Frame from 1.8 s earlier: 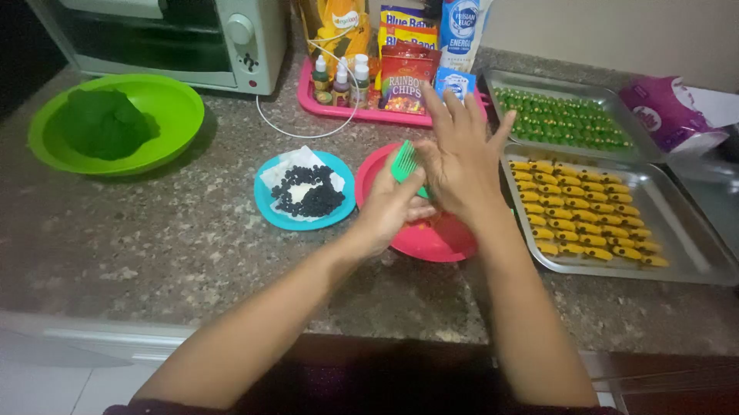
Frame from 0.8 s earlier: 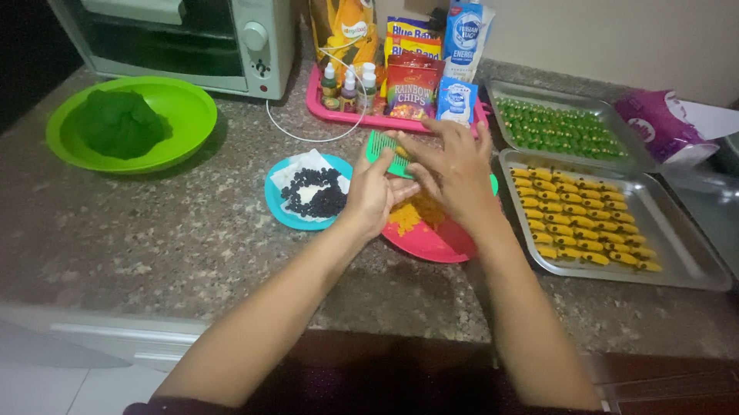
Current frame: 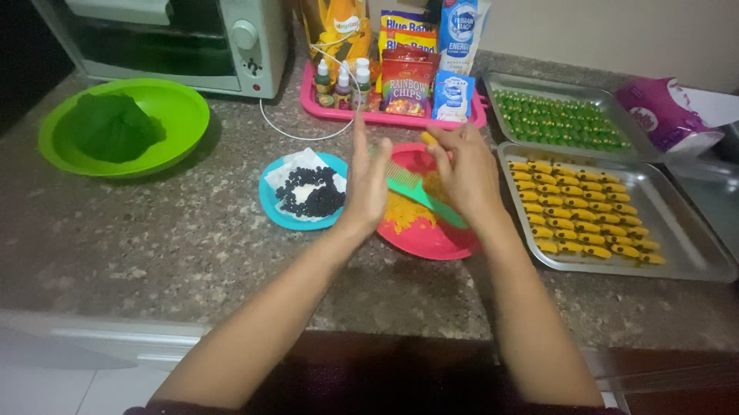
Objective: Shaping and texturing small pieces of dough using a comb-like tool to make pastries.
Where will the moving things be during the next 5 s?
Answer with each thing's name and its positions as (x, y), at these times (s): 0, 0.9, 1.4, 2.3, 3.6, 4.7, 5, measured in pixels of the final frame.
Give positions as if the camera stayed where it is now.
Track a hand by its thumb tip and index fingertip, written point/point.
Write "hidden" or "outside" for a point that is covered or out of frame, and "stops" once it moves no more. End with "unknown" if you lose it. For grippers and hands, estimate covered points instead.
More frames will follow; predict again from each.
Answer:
small yellow dough piece: (430, 139) (282, 116) (298, 118) (309, 119) (346, 138) (301, 121) (304, 122)
left hand: (389, 137)/(355, 110) (262, 94)/(278, 70) (281, 92)/(299, 69) (286, 85)/(308, 69) (341, 109)/(363, 93) (268, 90)/(303, 64) (269, 89)/(305, 63)
right hand: (432, 147)/(428, 128) (373, 184)/(367, 175) (328, 183)/(337, 181) (340, 159)/(341, 155) (353, 143)/(353, 138) (349, 188)/(350, 189) (345, 188)/(350, 189)

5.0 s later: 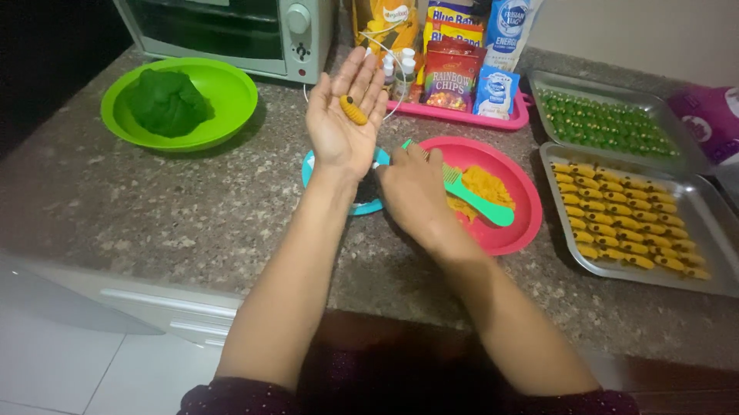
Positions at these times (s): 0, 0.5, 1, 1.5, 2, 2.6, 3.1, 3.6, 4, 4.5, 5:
small yellow dough piece: (353, 111) (370, 118) (390, 126) (402, 125) (399, 129) (640, 128) outside (697, 189) (684, 188) stops
dark chocolate chip: (350, 100) (368, 109) hidden hidden hidden hidden hidden hidden hidden hidden hidden
left hand: (324, 75)/(360, 51) (351, 85)/(382, 60) (370, 96)/(406, 76) (369, 102)/(416, 78) (345, 100)/(395, 68) (370, 105)/(421, 78) (406, 145)/(452, 154) (429, 183)/(449, 194) (451, 170)/(448, 187) (419, 131)/(439, 156) (350, 104)/(409, 122)
right hand: (385, 179)/(389, 180) (404, 136)/(400, 133) (390, 136)/(392, 132) (395, 132)/(406, 123) (387, 144)/(398, 129) (598, 137)/(600, 122) (731, 228)/(733, 225) (682, 187)/(711, 183) (710, 186)/(708, 182) (720, 179)/(718, 180) (482, 192)/(485, 188)

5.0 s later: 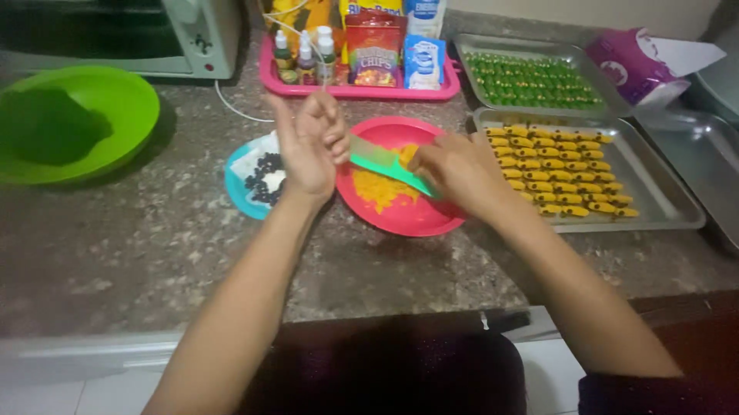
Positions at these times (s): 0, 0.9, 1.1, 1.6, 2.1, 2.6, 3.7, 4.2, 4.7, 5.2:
small yellow dough piece: hidden hidden hidden (420, 123) (420, 120) (420, 117) (410, 139) (419, 123) hidden hidden
left hand: (260, 101)/(331, 112) (322, 107)/(378, 120) (330, 110)/(385, 122) (349, 110)/(386, 97) (334, 105)/(380, 92) (375, 109)/(393, 102) (395, 136)/(397, 120) (384, 115)/(400, 112) (411, 136)/(433, 133) (377, 82)/(439, 55)
right hand: (419, 173)/(422, 168) (408, 159)/(412, 155) (414, 156)/(413, 151) (425, 121)/(413, 110) (425, 153)/(423, 146) (424, 117)/(417, 102) (407, 144)/(410, 130) (417, 125)/(416, 106) (422, 168)/(385, 103) (413, 246)/(373, 130)

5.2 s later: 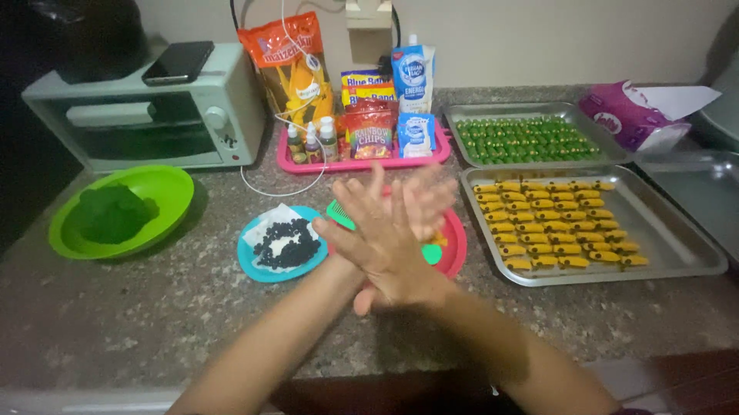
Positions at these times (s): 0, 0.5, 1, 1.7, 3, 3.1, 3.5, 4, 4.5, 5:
green plastic comb: (375, 231) (375, 231) (375, 231) (375, 231) (375, 231) (375, 231) (375, 231) (376, 231) (380, 210) (377, 207)
small yellow dough piece: hidden hidden hidden hidden (360, 220) (348, 213) (385, 183) (388, 187) (399, 174) (383, 196)
left hand: (336, 164)/(391, 135) (375, 176)/(433, 181) (358, 207)/(387, 176) (346, 188)/(403, 186) (303, 185)/(363, 168) (293, 184)/(348, 162) (341, 171)/(327, 141) (350, 206)/(342, 177) (352, 177)/(359, 169) (362, 183)/(373, 184)
right hand: (364, 309)/(327, 206) (401, 241)/(368, 150) (426, 215)/(415, 181) (364, 225)/(360, 159) (367, 208)/(365, 174) (352, 224)/(351, 200) (385, 193)/(382, 181) (391, 195)/(386, 186) (402, 183)/(398, 173) (383, 201)/(383, 192)

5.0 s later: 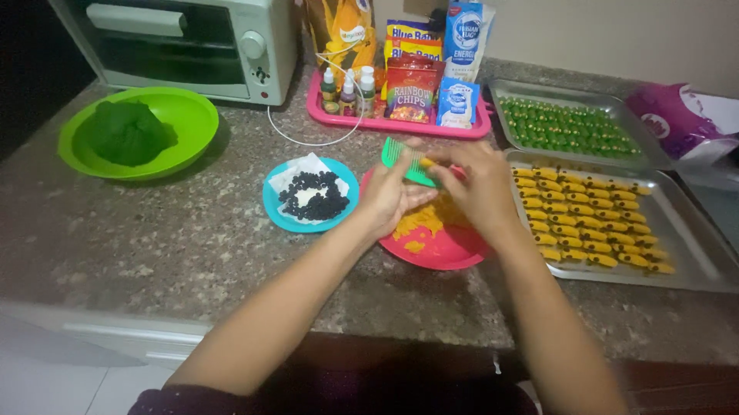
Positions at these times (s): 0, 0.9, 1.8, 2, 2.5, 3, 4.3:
green plastic comb: (424, 174) (439, 185) (456, 206) (453, 203) (445, 195) (444, 212) (444, 212)
small yellow dough piece: (428, 164) hidden (463, 187) (460, 184) (438, 167) (440, 151) (278, 141)
left hand: (408, 146)/(416, 149) (424, 171)/(429, 165) (443, 183)/(452, 175) (441, 179)/(453, 175) (416, 158)/(424, 158) (401, 146)/(390, 115) (268, 111)/(295, 101)
right hand: (429, 169)/(432, 159) (430, 166)/(457, 103) (467, 136)/(467, 99) (478, 128)/(467, 104) (441, 176)/(445, 168) (443, 156)/(441, 159) (403, 180)/(401, 176)

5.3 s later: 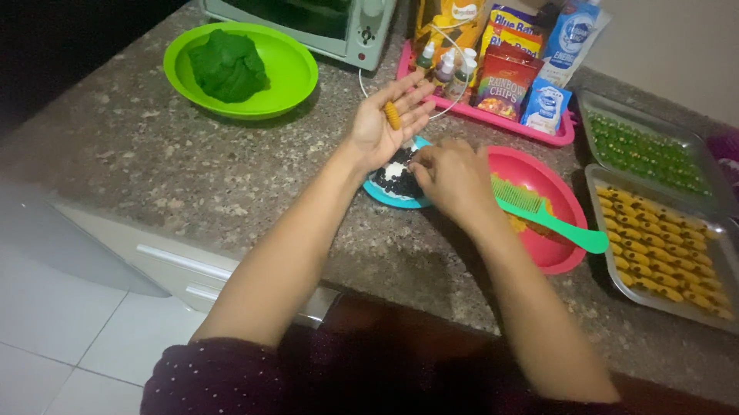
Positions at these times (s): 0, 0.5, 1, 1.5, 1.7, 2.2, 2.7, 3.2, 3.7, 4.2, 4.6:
small yellow dough piece: (393, 114) (394, 116) (393, 114) (400, 121) (414, 134) (423, 144) (416, 135) (397, 117) (395, 113) (400, 117) (402, 120)
left hand: (400, 83)/(423, 74) (400, 82)/(428, 73) (400, 81)/(432, 71) (410, 88)/(442, 83) (428, 102)/(460, 100) (437, 109)/(467, 112) (429, 96)/(457, 97) (400, 77)/(434, 77) (397, 82)/(430, 70) (403, 87)/(436, 71) (406, 88)/(434, 74)
right hand: (416, 166)/(420, 169) (431, 154)/(432, 149) (433, 148)/(439, 147) (440, 143)/(443, 137) (440, 136)/(442, 131) (434, 137)/(437, 132) (452, 130)/(443, 112) (430, 165)/(424, 160) (425, 170)/(422, 167) (397, 173)/(401, 172) (427, 144)/(428, 143)

